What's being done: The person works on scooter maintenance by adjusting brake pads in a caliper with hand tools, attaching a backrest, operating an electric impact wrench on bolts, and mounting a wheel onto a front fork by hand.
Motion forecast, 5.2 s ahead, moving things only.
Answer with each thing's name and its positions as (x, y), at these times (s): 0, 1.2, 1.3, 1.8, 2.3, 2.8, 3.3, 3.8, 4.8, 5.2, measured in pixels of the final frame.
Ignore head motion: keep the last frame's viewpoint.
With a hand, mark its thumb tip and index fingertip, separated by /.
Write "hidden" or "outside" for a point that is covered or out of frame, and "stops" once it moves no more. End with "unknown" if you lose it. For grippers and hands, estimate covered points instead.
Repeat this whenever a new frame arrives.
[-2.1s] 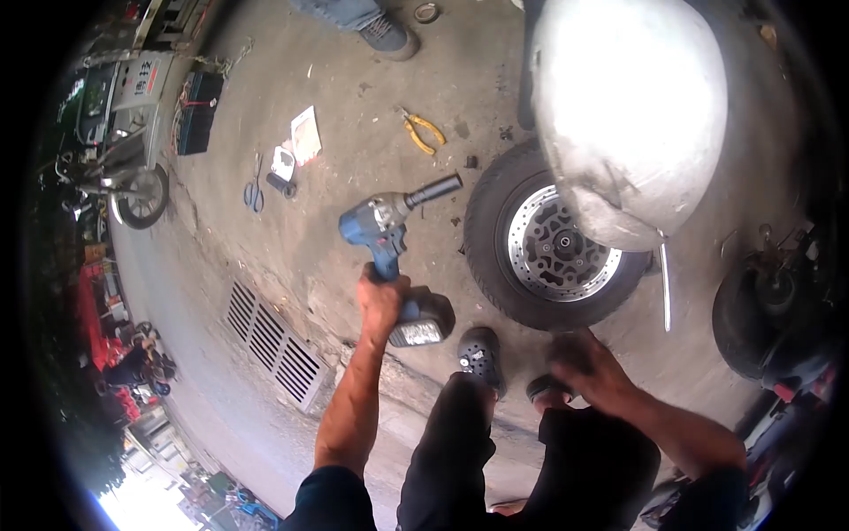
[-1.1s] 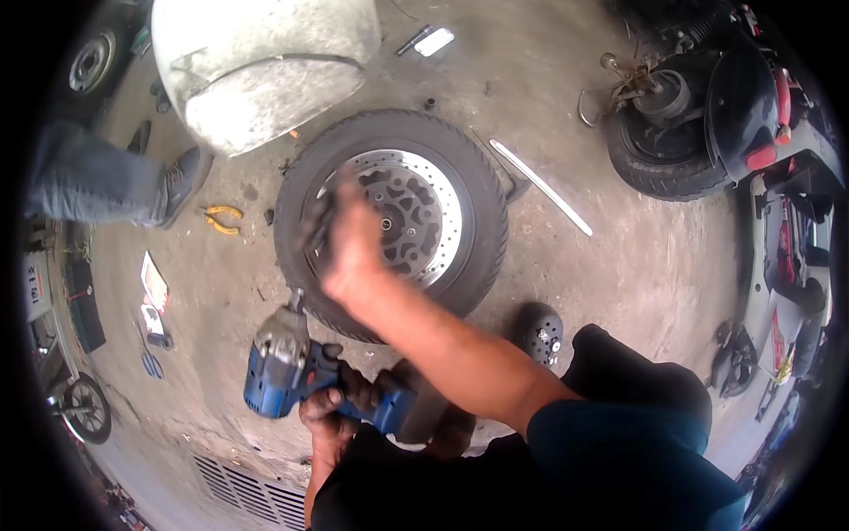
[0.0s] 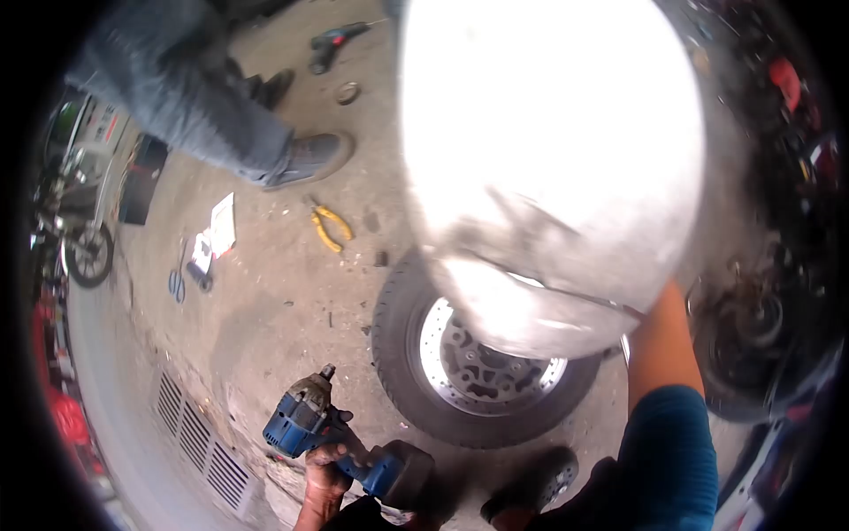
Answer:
blue cordless impact wrench: (329, 435) hidden hidden hidden hidden hidden hidden hidden (826, 324) (821, 323)

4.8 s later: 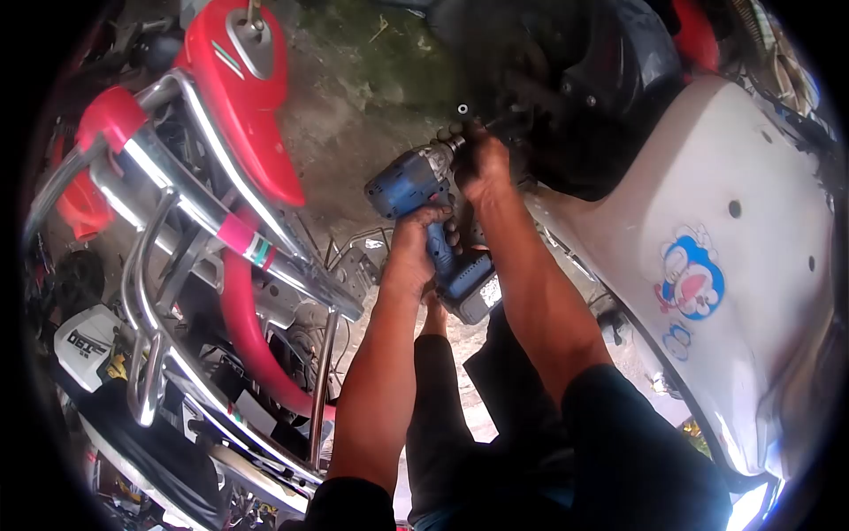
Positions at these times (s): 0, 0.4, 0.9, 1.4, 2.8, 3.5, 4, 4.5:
blue cordless impact wrench: (424, 212) (431, 191) (416, 175) (413, 176) (409, 165) (386, 223) (416, 384) (491, 522)
long slim steel socket: (464, 137) (475, 128) (478, 119) (483, 117) (480, 110) (449, 128) (505, 271) (519, 481)
left hand: (443, 209)/(446, 203) (448, 190)/(450, 186) (435, 186)/(431, 176) (436, 181)/(439, 172) (425, 168)/(436, 163) (400, 228)/(415, 212) (449, 422)/(453, 381) (511, 529)/(499, 518)
right hand: (472, 120)/(458, 122) (483, 113)/(470, 112) (496, 110)/(483, 99) (516, 113)/(507, 102) (515, 99)/(505, 88) (490, 113)/(465, 105) (596, 208)/(560, 174) (530, 473)/(530, 483)

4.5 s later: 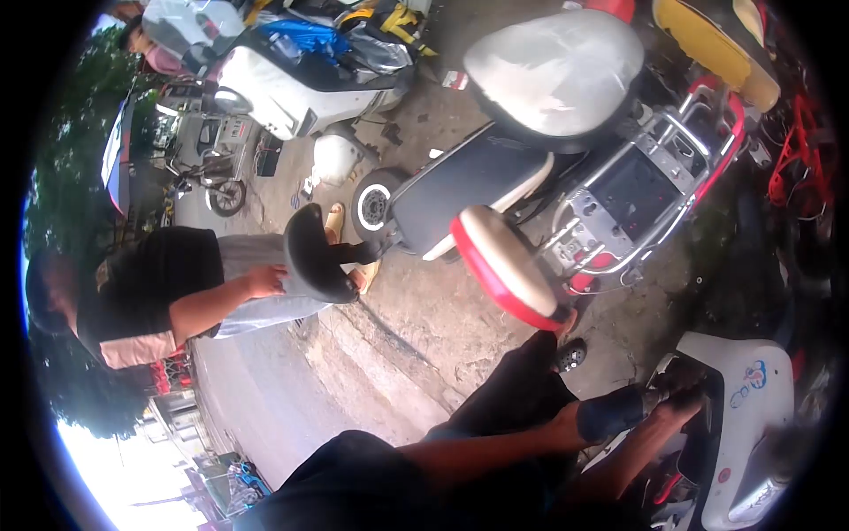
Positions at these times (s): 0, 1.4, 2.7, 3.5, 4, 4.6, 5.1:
blue cordless impact wrench: (613, 413) (261, 304) (408, 215) (424, 210) stops
long slim steel socket: (659, 394) (293, 270) (440, 196) (453, 191) (460, 188) stops
scooter wheel with brake disc: (381, 206) (381, 206) (381, 206) (381, 206) (381, 210) (368, 205) (360, 211)
left hand: (606, 435)/(610, 418) (264, 318)/(266, 305) (412, 219)/(417, 221) (353, 212)/(358, 209) (349, 206)/(356, 210) (327, 209)/(335, 205) (315, 214)/(317, 202)
right hand: (704, 370)/(699, 376) (293, 242)/(287, 245) (448, 178)/(445, 178) (437, 169)/(446, 166) (381, 188)/(390, 188) (386, 182)/(392, 184) (383, 193)/(383, 196)

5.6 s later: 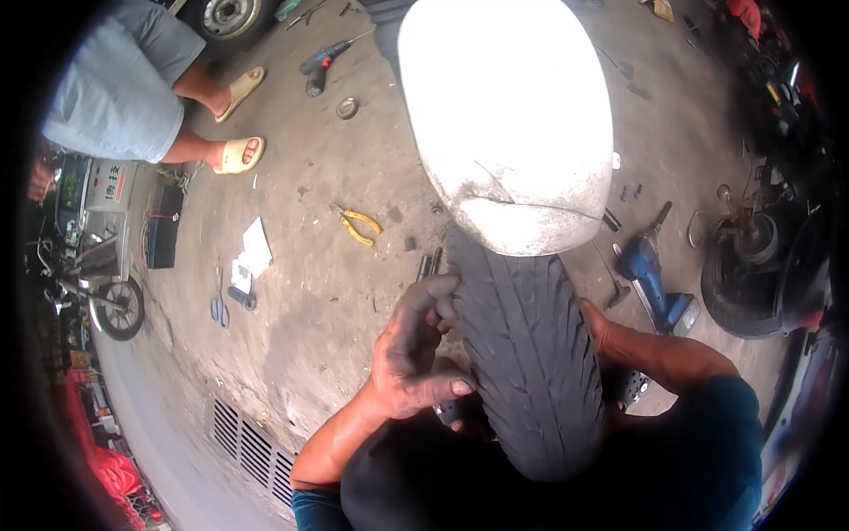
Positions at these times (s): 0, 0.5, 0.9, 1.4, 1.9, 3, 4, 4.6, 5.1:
scooter wheel with brake disc: (528, 348) (498, 353) (531, 350) (503, 344) (474, 332) (456, 314) (458, 331) (445, 296) (412, 300)
left hand: (473, 400)/(452, 282) (441, 362)/(443, 278) (459, 274)/(466, 250) (433, 224)/(456, 219) unknown
right hand: (557, 293)/(534, 310) (561, 288)/(527, 301) (595, 301)/(564, 318) (592, 292)/(558, 308) (562, 317)/(541, 323) (543, 298)/(527, 327) (520, 145)/(541, 115) (527, 156)/(549, 126) (538, 201)/(545, 194)

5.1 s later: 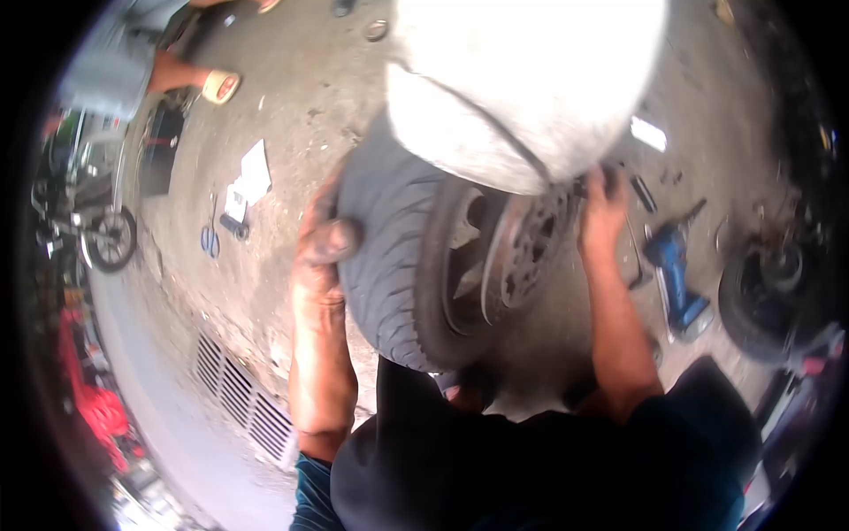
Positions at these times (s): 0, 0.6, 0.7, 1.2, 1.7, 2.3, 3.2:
scooter wheel with brake disc: (444, 252) (376, 242) (375, 243) (406, 246) (422, 232) (465, 199) (492, 208)
left hand: (349, 233)/(367, 156) (370, 322)/(338, 194) (339, 309)/(347, 192) (414, 362)/(361, 221) (413, 368)/(358, 223) (429, 333)/(382, 180) (508, 312)/(440, 153)
right hand: (598, 161)/(600, 155) (531, 199)/(474, 174) (534, 196)/(474, 166) (613, 167)/(572, 78) (668, 157)/(607, 70) (611, 123)/(648, 89) (596, 98)/(691, 57)

